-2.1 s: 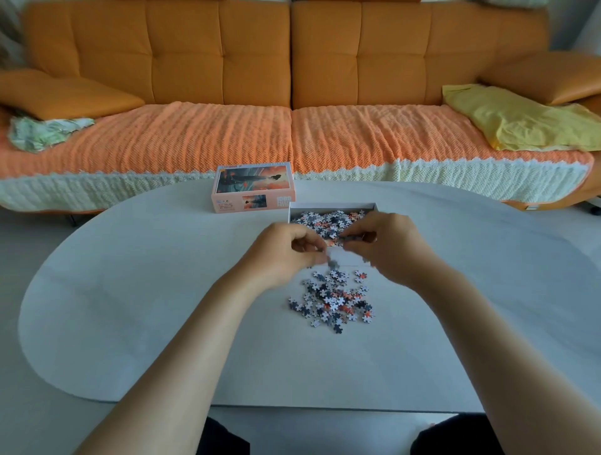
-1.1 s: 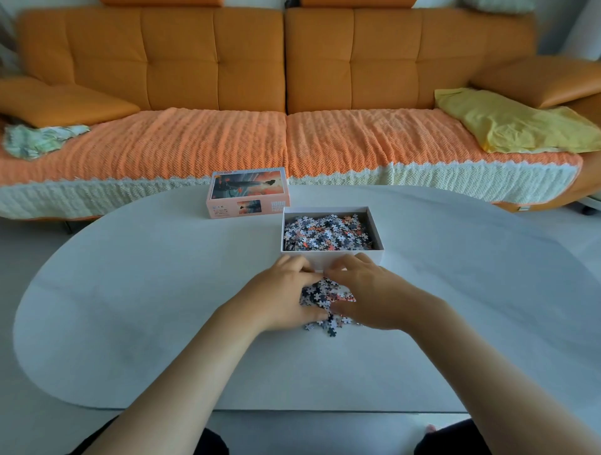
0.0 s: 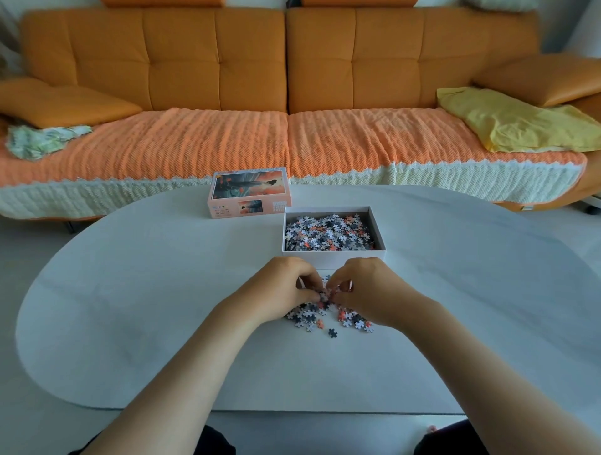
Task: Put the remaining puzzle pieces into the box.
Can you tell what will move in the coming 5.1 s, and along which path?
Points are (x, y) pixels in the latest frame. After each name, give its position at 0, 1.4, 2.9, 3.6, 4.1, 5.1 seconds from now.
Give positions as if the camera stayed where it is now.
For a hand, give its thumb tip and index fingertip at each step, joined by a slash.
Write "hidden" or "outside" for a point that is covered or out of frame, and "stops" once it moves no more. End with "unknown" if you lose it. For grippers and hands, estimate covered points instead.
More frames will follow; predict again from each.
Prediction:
bunch of loose puzzle pieces: (327, 304) (332, 302) (327, 297) (324, 267) (321, 225) (318, 307)
left hand: (319, 297)/(322, 289) (321, 278)/(322, 272) (331, 311)/(328, 286) (323, 277)/(326, 267) (311, 227)/(316, 211) (309, 247)/(310, 242)
right hand: (336, 293)/(325, 289) (356, 275)/(325, 272) (332, 302)/(328, 280) (331, 273)/(327, 269) (341, 226)/(323, 218) (339, 242)/(318, 235)

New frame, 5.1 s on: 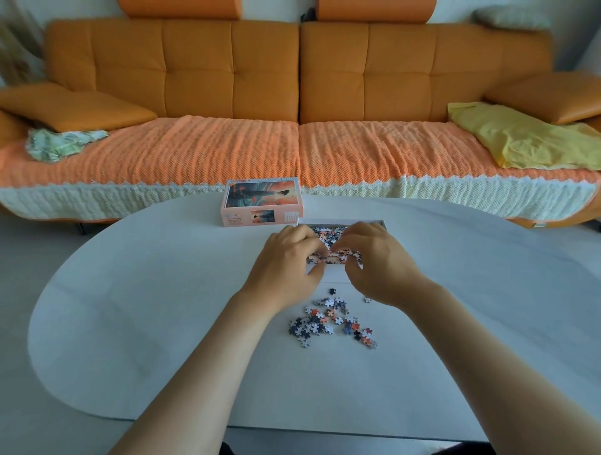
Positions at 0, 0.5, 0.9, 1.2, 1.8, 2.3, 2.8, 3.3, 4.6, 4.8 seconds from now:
bunch of loose puzzle pieces: (331, 322) (330, 321) (341, 319) (336, 321) (329, 314) (329, 315) (343, 240) (333, 323) (343, 319) (341, 319)
left hand: (323, 261)/(323, 255) (309, 327)/(318, 303) (334, 322)/(337, 288) (317, 333)/(324, 290) (326, 321)/(331, 303) (324, 317)/(325, 305) (337, 246)/(339, 236) (331, 256)/(332, 254) (339, 321)/(344, 302) (340, 331)/(338, 299)
right hand: (353, 257)/(332, 249) (361, 302)/(325, 297) (382, 307)/(347, 303) (367, 346)/(359, 306) (336, 327)/(326, 306) (336, 319)/(331, 306) (354, 244)/(351, 239) (348, 250)/(335, 255) (367, 301)/(345, 307) (354, 331)/(347, 300)

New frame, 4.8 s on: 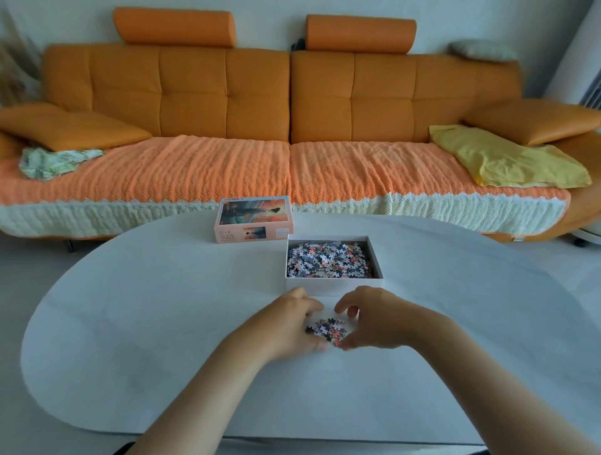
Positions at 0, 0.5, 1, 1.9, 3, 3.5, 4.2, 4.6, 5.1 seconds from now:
bunch of loose puzzle pieces: (329, 330) (324, 328) (325, 331) (320, 330) (318, 326) (319, 312) (323, 267) hidden hidden
left hand: (328, 341)/(326, 311) (323, 336)/(324, 319) (320, 335)/(323, 329) (321, 304)/(323, 290) (321, 334)/(317, 326) (310, 312)/(319, 312) (315, 268)/(322, 263) (309, 328)/(307, 317) (326, 332)/(322, 328)
right hand: (341, 341)/(335, 312) (331, 335)/(324, 321) (339, 323)/(327, 331) (328, 311)/(318, 299) (319, 335)/(317, 324) (323, 315)/(323, 318) (334, 269)/(323, 267) (321, 317)/(317, 318) (349, 265)/(347, 260)

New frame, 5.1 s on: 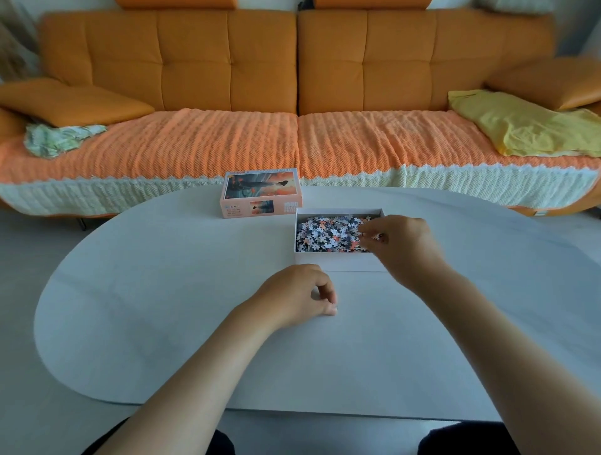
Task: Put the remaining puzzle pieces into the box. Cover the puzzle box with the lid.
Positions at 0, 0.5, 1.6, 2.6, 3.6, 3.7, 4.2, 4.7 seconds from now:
pink puzzle box lid: (261, 192) (261, 192) (252, 188) (346, 216) (350, 224) (350, 225) (350, 230) (346, 237)
left hand: (338, 308)/(333, 304) (325, 238)/(324, 237) (247, 194)/(230, 184) (319, 231)/(311, 207) (317, 257)/(317, 214) (318, 258)/(320, 217) (327, 216)/(323, 198) (329, 232)/(319, 207)
right hand: (363, 239)/(359, 233) (351, 239)/(344, 235) (277, 202)/(287, 184) (392, 237)/(388, 208) (388, 256)/(389, 223) (386, 256)/(389, 227) (371, 230)/(374, 205) (369, 238)/(367, 218)

